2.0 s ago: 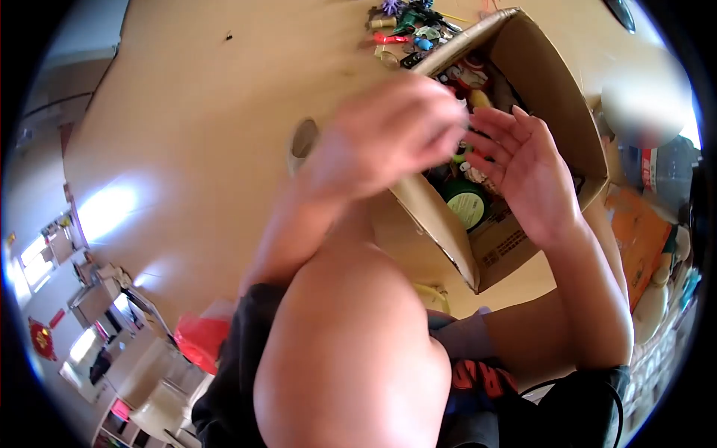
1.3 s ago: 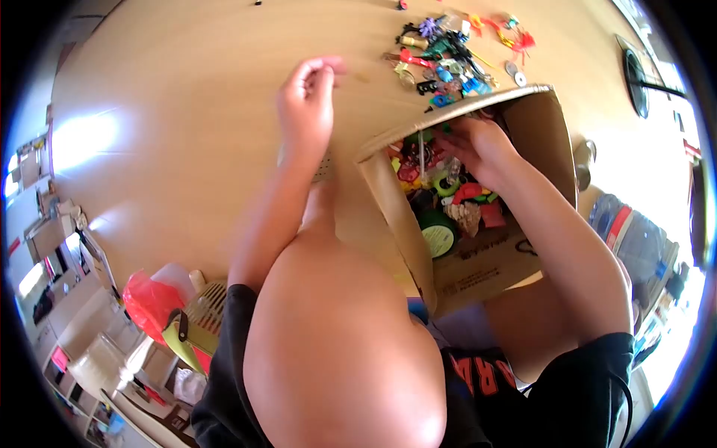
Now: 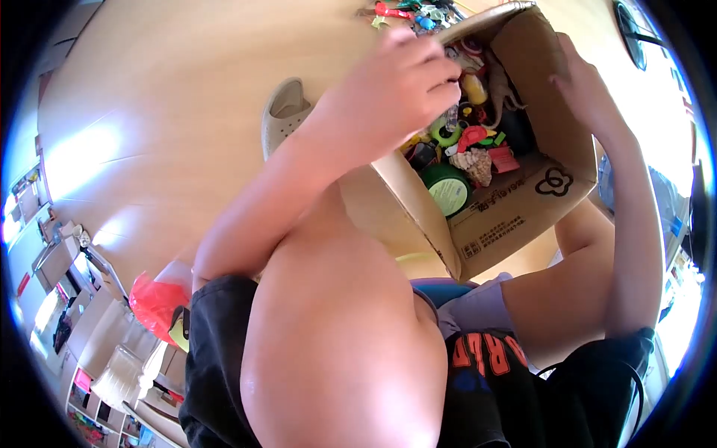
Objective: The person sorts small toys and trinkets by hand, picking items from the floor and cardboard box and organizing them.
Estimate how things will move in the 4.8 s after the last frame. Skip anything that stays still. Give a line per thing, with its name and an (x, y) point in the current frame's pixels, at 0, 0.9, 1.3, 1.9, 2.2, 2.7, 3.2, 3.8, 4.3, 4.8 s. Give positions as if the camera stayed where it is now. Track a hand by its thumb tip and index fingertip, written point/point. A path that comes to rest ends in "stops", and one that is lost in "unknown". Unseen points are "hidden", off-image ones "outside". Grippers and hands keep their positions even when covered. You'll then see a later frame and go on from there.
open cardboard box: (487, 146) (490, 184) (475, 201) (457, 196) (457, 197) (457, 197) (455, 212) stops
black toy dinosaur: outside outside outside outside outside (434, 1) (484, 17) (559, 203) (545, 200) (535, 209)
green plastic toy: hidden hidden hidden hidden hidden hidden (483, 13) (559, 180) (526, 173) (519, 168)
left hand: (435, 106)/(459, 89) (441, 214)/(417, 154) (387, 202)/(389, 194) (395, 32)/(405, 19) (427, 8)/outside (423, 9)/outside (471, 10)/outside (502, 191)/(557, 183) (485, 192)/(506, 182) (483, 213)/(491, 197)
right hand: (556, 73)/(552, 37) (546, 116)/(524, 81) (461, 151)/(444, 134) (432, 217)/(412, 183) (454, 222)/(438, 188) (474, 223)/(463, 188) (532, 188)/(528, 169) (566, 208)/(538, 185) (544, 218)/(527, 191) (544, 214)/(527, 231)

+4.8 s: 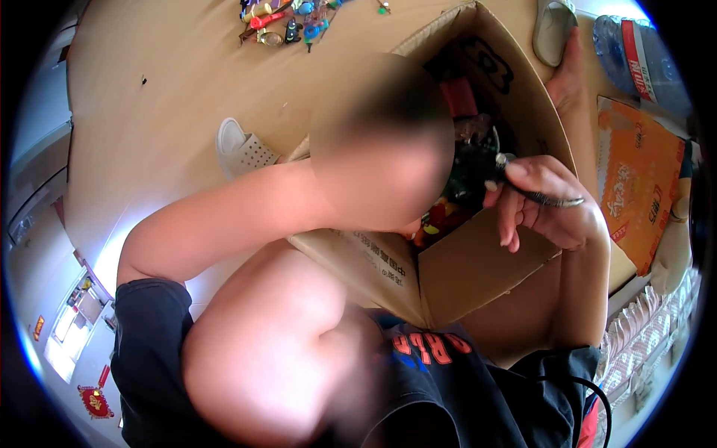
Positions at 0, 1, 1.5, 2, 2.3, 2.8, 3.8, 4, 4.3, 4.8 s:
open cardboard box: (450, 190) (450, 190) (450, 190) (450, 190) (450, 190) (450, 190) (451, 138) (435, 125) (408, 103) (410, 84)
black toy dinosaur: (484, 166) (473, 124) (471, 128) (457, 108) (477, 123) (438, 125) hidden hidden hidden hidden
green plastic toy: (448, 109) (424, 106) (427, 120) (430, 134) (431, 123) hidden hidden hidden hidden hidden
left hand: (421, 198)/(422, 172) (407, 150)/(407, 147) (409, 166)/(415, 159) (413, 183)/(424, 174) (407, 170)/(418, 158) (371, 166)/(384, 139) (335, 100)/(337, 85) (259, 49)/(255, 46) (268, 99)/(262, 96) (225, 83)/(221, 81)
right hand: (514, 163)/(499, 200) (475, 152)/(480, 172) (476, 152)/(475, 144) (496, 145)/(484, 124) (519, 150)/(499, 152) (455, 139)/(439, 163) (514, 59)/(515, 38) (490, 21)/(494, 18) outside outside

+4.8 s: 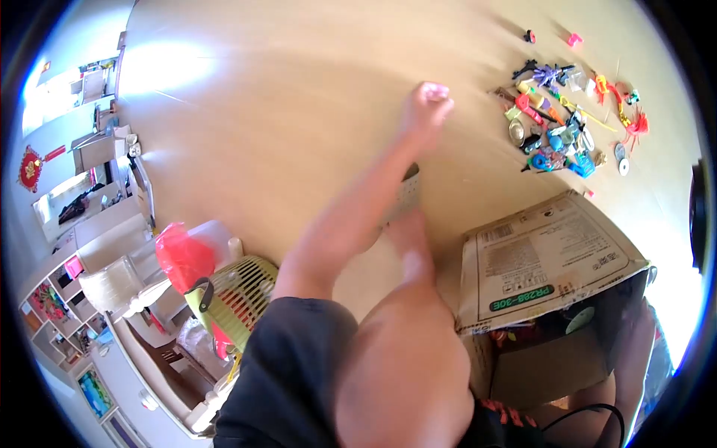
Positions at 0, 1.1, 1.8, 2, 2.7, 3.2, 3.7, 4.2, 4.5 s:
open cardboard box: (549, 297) (553, 275) (560, 298) (565, 308) (552, 326) stops
purple spiky toy figure: (548, 76) (548, 76) (548, 76) (548, 76) (544, 73) hidden outside outside outside
small red and black toy: (529, 37) (529, 37) (535, 1) (554, 33) (652, 133) hidden hidden hidden hidden
left hand: (447, 102)/(443, 92) outside (552, 36)/(544, 7) (557, 58)/(561, 38) (542, 68)/(540, 59) unknown
right hand: (628, 328)/(638, 313) (639, 318)/(652, 300) (627, 309)/(649, 290) (631, 302)/(651, 289) (634, 296)/(645, 287) unknown

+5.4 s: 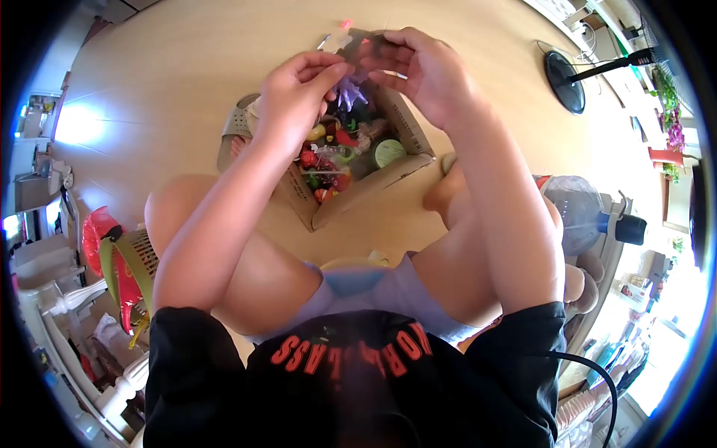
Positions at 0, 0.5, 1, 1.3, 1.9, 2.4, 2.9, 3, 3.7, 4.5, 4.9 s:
open cardboard box: (350, 140) (350, 140) (350, 140) (350, 140) (350, 140) (350, 140) (350, 140) (350, 140) (345, 143) (389, 203) (387, 214)
purple spiky toy figure: (350, 92) (341, 105) (340, 124) (343, 133) (380, 200) stops
left hand: (343, 65)/(343, 61) (334, 86)/(333, 86) (326, 102)/(324, 102) (332, 111)/(330, 111) (314, 143)/(318, 139) (314, 138)/(320, 133) (322, 143)/(311, 123) (325, 138)/(318, 122) (288, 96)/(280, 99) (303, 239)/(296, 233) (305, 266)/(310, 251)
right hand: (394, 30)/(379, 38) (377, 66)/(362, 72) (339, 117)/(341, 135) (341, 127)/(347, 142) (359, 131)/(367, 133) (367, 145)/(366, 138) (372, 136)/(377, 135) (376, 129)/(381, 127) (416, 169)/(427, 174) (428, 173)/(452, 150) (361, 145)/(389, 111)

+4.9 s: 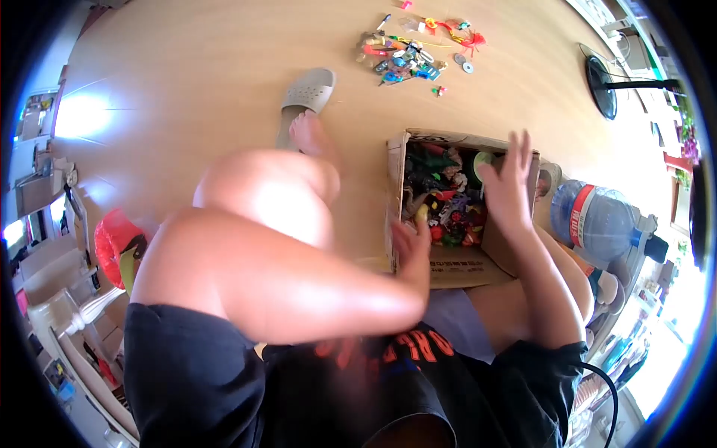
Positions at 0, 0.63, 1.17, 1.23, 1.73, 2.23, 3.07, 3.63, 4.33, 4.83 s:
small green and pink trinket: (439, 91) (439, 91) (439, 91) (439, 91) (439, 91) (439, 88) (442, 58) hidden hidden hidden
right hand: (485, 167)/(514, 136) (480, 77)/(477, 75) (468, 120)/(467, 122) (469, 121)/(469, 124) (468, 115)/(463, 109) (433, 91)/(443, 81) (443, 57)/(445, 57) (441, 38)/(437, 38) (431, 78)/(441, 85) (407, 39)/(403, 43)

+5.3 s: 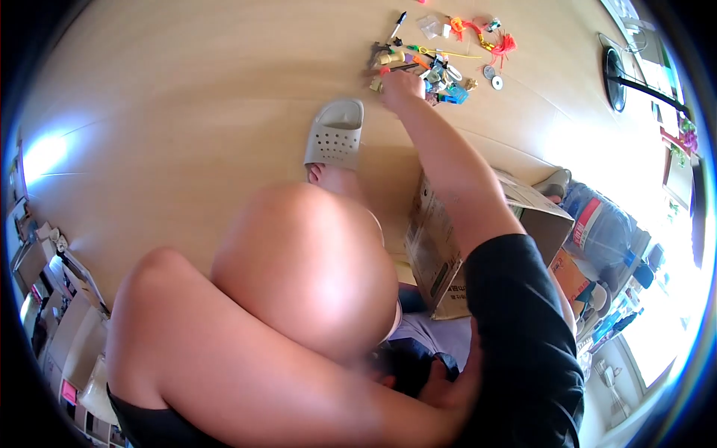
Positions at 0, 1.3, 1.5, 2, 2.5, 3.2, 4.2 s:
open cardboard box: (459, 241) (477, 228) (479, 229) (477, 233) (482, 223) (475, 224) (475, 224)
bunch of mixed trinkets: (440, 78) (440, 78) (440, 78) (440, 78) (440, 78) (440, 78) (463, 95)
left hand: (340, 303)/(367, 275) (446, 260)/(455, 259) (443, 259)/(456, 258) (444, 260)/(454, 255) (432, 281)/(435, 266) (423, 292)/(430, 278) (431, 282)/(435, 271)
right hand: (384, 97)/(390, 90) (464, 268)/(469, 257) (451, 283)/(451, 271) (452, 256)/(446, 256) (492, 265)/(491, 259) (459, 109)/(459, 73) (448, 81)/(454, 79)

